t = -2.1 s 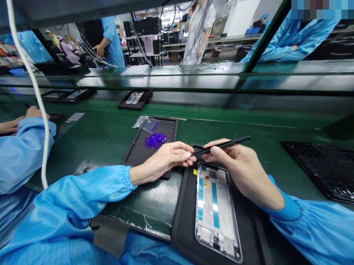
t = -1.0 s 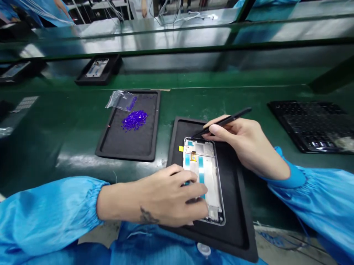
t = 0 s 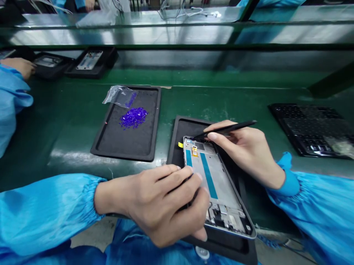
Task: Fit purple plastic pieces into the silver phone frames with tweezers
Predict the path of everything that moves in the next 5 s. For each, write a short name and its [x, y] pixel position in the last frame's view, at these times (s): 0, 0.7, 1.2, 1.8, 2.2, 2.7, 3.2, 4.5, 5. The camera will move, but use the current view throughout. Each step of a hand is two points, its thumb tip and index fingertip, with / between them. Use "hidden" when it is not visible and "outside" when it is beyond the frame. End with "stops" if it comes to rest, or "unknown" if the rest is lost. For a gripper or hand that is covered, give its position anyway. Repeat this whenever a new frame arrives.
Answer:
left hand: [207, 244]/[204, 190] [201, 244]/[203, 191] [203, 245]/[204, 193] [204, 247]/[204, 193] [204, 250]/[205, 194] [205, 251]/[205, 194] [205, 253]/[205, 194] [203, 252]/[205, 195] [203, 251]/[206, 195]

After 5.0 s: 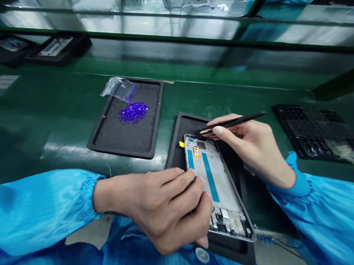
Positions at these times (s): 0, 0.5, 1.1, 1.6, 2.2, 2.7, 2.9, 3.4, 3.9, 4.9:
black tweezers: [230, 124] [228, 128] [232, 125] [260, 104] [323, 96] [234, 149] [228, 144] [237, 130] [250, 125] [248, 127]
silver phone frame: [215, 186] [214, 186] [217, 187] [238, 197] [226, 140] [213, 51] [215, 47] [191, 45] stops
black foam phone tray: [210, 186] [210, 186] [210, 186] [217, 190] [214, 139] [210, 55] [213, 52] [192, 49] stops
left hand: [203, 252]/[208, 195] [204, 254]/[206, 195] [203, 250]/[205, 196] [193, 216]/[195, 192] [182, 164]/[172, 157] [188, 77]/[190, 68] [191, 79]/[192, 70] [193, 181]/[205, 173] [206, 190]/[213, 176] [205, 190]/[213, 177]
right hand: [211, 127]/[206, 132] [210, 131]/[203, 135] [213, 127]/[208, 129] [247, 101]/[236, 105] [310, 88]/[282, 92] [229, 152]/[218, 145] [221, 149]/[214, 144] [233, 131]/[224, 132] [234, 127]/[221, 132] [234, 129]/[220, 133]

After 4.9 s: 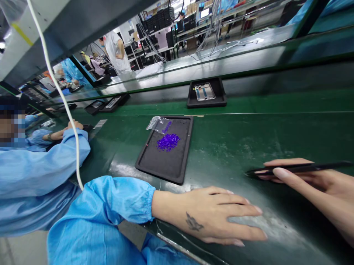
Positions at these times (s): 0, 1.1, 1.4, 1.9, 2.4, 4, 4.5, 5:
black tweezers: [299, 169] outside outside hidden hidden hidden hidden hidden
black plastic grid tray: outside outside outside outside [317, 190] [294, 165] stops
crumpled clear plastic scrap: outside outside outside outside [347, 227] [91, 226] hidden hidden
left hand: [245, 243]/[261, 231] [247, 214]/[262, 215] outside outside outside [92, 219]/[96, 208] unknown
right hand: [272, 168]/[264, 173] outside/[266, 255] outside outside unknown

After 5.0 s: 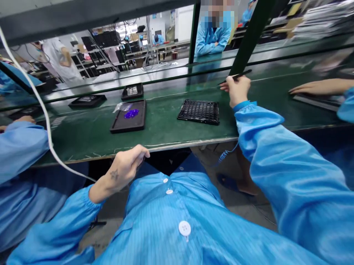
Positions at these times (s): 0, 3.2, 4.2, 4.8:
black tweezers: hidden [207, 88] [199, 98] [200, 96]
black plastic grid tray: [199, 112] [199, 112] [192, 139] [188, 131]
left hand: [143, 153]/[149, 156] [205, 129]/[205, 140] [187, 153]/[194, 132] [181, 133]/[186, 127]

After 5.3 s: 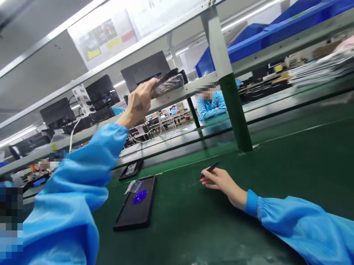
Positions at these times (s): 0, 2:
black tweezers: [209, 172] [179, 182]
right hand: [202, 171]/[203, 174] [171, 180]/[175, 184]

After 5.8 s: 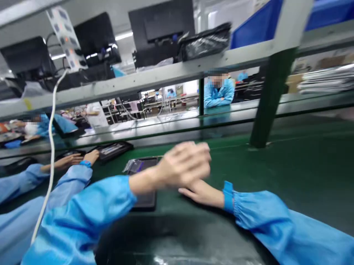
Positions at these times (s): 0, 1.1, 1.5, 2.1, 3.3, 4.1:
black plastic grid tray: [205, 35] [230, 6] [194, 170] [207, 188] [211, 188] [212, 186]
right hand: [179, 189]/[170, 183] [186, 176]/[179, 175] [207, 152]/[198, 155] [204, 168]/[202, 159] [205, 164]/[203, 156] [208, 165]/[204, 158]

